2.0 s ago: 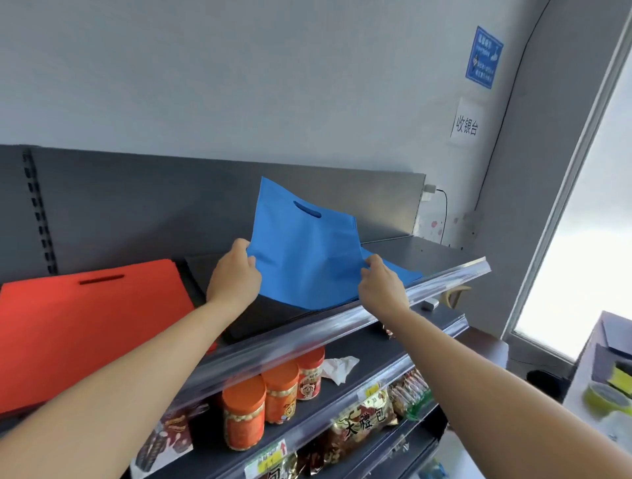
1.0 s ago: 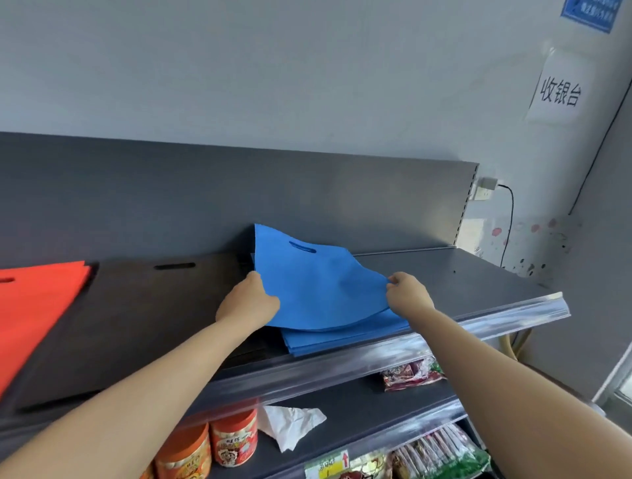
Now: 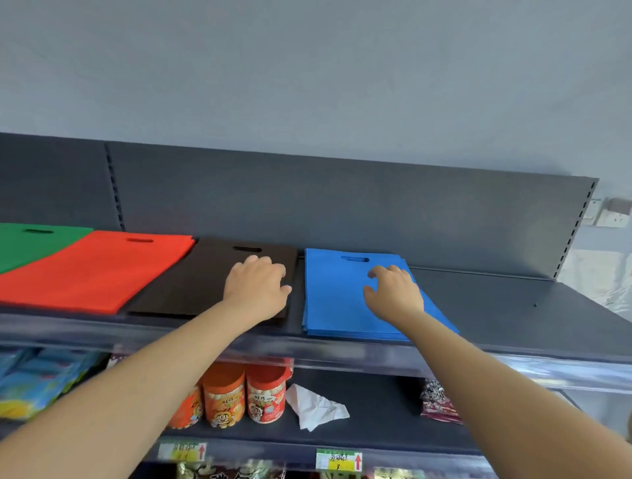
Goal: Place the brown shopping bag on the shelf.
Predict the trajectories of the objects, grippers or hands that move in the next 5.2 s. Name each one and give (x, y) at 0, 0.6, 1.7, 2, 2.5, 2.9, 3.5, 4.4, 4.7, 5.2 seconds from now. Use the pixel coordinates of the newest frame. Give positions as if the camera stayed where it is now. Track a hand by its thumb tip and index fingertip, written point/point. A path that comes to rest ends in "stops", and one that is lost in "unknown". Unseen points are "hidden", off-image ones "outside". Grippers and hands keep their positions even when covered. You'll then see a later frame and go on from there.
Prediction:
left hand: (290, 278)/(283, 267) (26, 315)/(11, 302) outside outside outside outside outside outside outside outside
right hand: (370, 283)/(372, 269) (127, 304)/(140, 281) outside outside outside outside outside outside outside outside

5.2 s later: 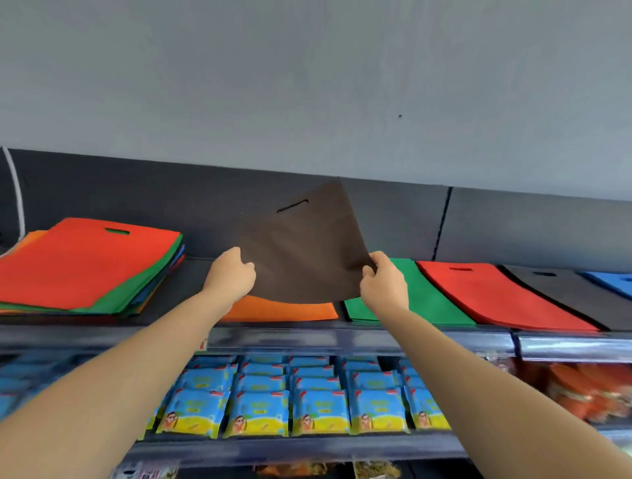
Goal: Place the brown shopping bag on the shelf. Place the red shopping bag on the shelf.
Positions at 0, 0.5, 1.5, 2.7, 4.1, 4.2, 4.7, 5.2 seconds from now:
brown shopping bag: (301, 250) (446, 266) (568, 282) (575, 296) stops
red shopping bag: (84, 262) (84, 262) (84, 262) (84, 262) (84, 262) (84, 262) (84, 262) (98, 270)
left hand: (246, 260)/(237, 249) (420, 276)/(402, 253) (572, 283)/(553, 269) (570, 302)/(548, 298) (166, 372)/(138, 366) (140, 362)/(112, 355) (38, 311)/(18, 308) (41, 304)/(26, 283)
right hand: (371, 270)/(366, 257) (548, 296)/(538, 287) outside (597, 299)/(586, 290) (227, 341)/(223, 322) (198, 328)/(195, 311) (123, 292)/(93, 277) (61, 317)/(58, 288)

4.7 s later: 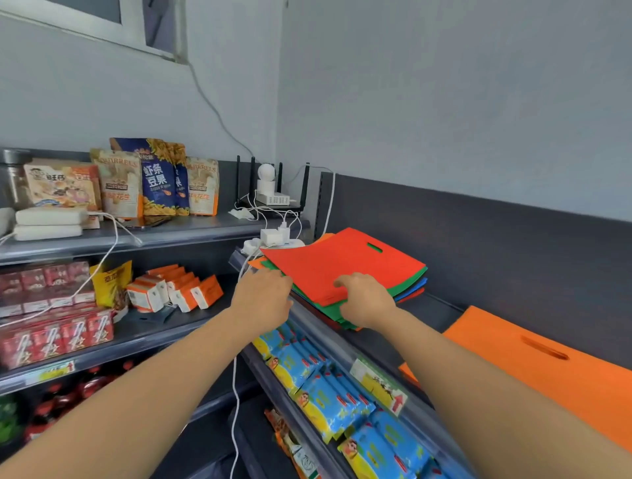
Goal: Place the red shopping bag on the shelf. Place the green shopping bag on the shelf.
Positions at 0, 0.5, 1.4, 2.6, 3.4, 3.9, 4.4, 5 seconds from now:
red shopping bag: (341, 263) (357, 271) (398, 283) (535, 320) outside outside outside outside
left hand: (294, 293)/(287, 285) (303, 287)/(303, 268) (305, 268)/(327, 263) (409, 300)/(419, 305) outside unknown
right hand: (349, 304)/(336, 281) (307, 303)/(317, 279) (419, 267)/(403, 289) (614, 397)/(621, 380) unknown

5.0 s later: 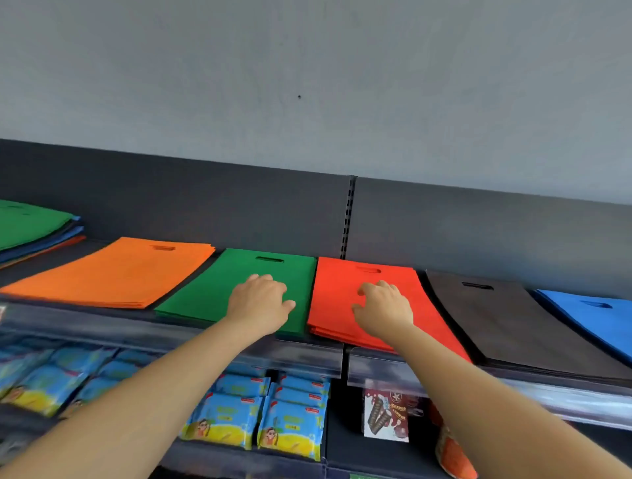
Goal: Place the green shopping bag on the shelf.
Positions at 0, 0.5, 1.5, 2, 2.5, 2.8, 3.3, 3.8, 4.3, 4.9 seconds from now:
green shopping bag: (25, 223) (25, 223) (25, 223) outside outside outside outside (18, 193) (140, 227) (249, 271)
left hand: (295, 298)/(283, 289) (95, 318)/(79, 316) outside outside outside outside outside outside (35, 227)/(46, 217) (165, 266)/(172, 254)
right hand: (358, 302)/(362, 292) (195, 308)/(204, 288) outside outside outside (1, 224)/outside (5, 252)/outside (14, 221)/(1, 206) (133, 249)/(133, 235) (270, 293)/(285, 275)

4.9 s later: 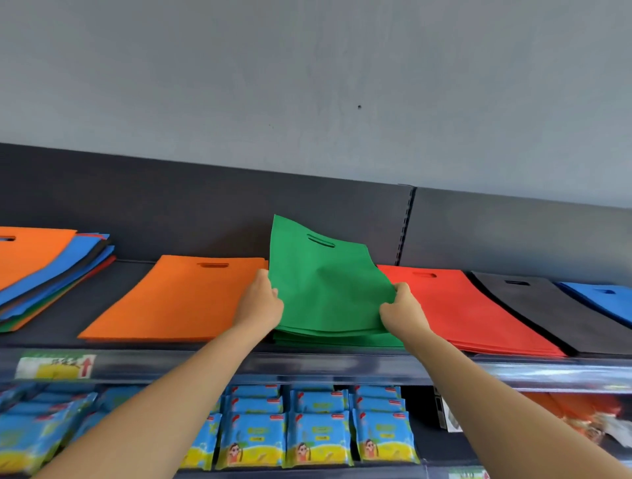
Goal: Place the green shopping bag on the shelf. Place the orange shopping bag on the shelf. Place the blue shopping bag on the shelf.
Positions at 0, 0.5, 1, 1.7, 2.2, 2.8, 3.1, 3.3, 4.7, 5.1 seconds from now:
green shopping bag: (326, 284) (340, 302) (242, 291) stops
orange shopping bag: (28, 252) (28, 252) (28, 252) (28, 252) (28, 252) outside (29, 258) (34, 264) (211, 297) (210, 298)
left hand: (269, 289)/(267, 275) (289, 302)/(277, 296) (286, 300)/(276, 297) (21, 314)/(8, 303) outside outside outside outside (114, 294)/(123, 294) (119, 310)/(118, 309)
right hand: (389, 309)/(390, 289) (399, 322)/(402, 305) (370, 317)/(367, 307) (118, 318)/(123, 298) outside (5, 259)/(9, 273) (69, 237)/(55, 259) (63, 275)/(56, 275) (243, 305)/(250, 297) (248, 316)/(258, 308)

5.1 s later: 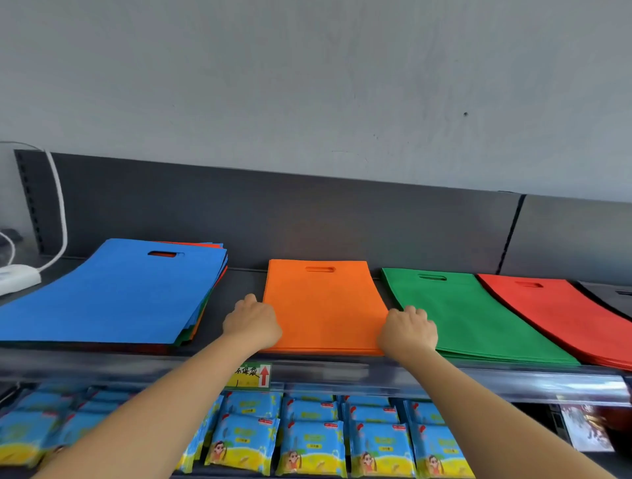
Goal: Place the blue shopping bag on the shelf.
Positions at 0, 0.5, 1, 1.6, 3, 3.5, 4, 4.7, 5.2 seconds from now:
blue shopping bag: (123, 292) (123, 292) (76, 279) (54, 272) (82, 281) (77, 290) (119, 247) (541, 312) outside
left hand: (269, 320)/(262, 318) (196, 299)/(189, 282) (117, 338)/(120, 301) (112, 309)/(119, 305) (53, 277)/(71, 275) (67, 305)/(77, 302) (99, 267)/(123, 230) (399, 310)/(405, 263) (584, 326)/(598, 292)
right hand: (393, 328)/(394, 320) (231, 320)/(240, 300) (160, 310)/(163, 310) (179, 291)/(192, 309) (202, 302)/(210, 304) (211, 298)/(218, 301) (253, 303)/(249, 299) (578, 345)/(567, 326) outside

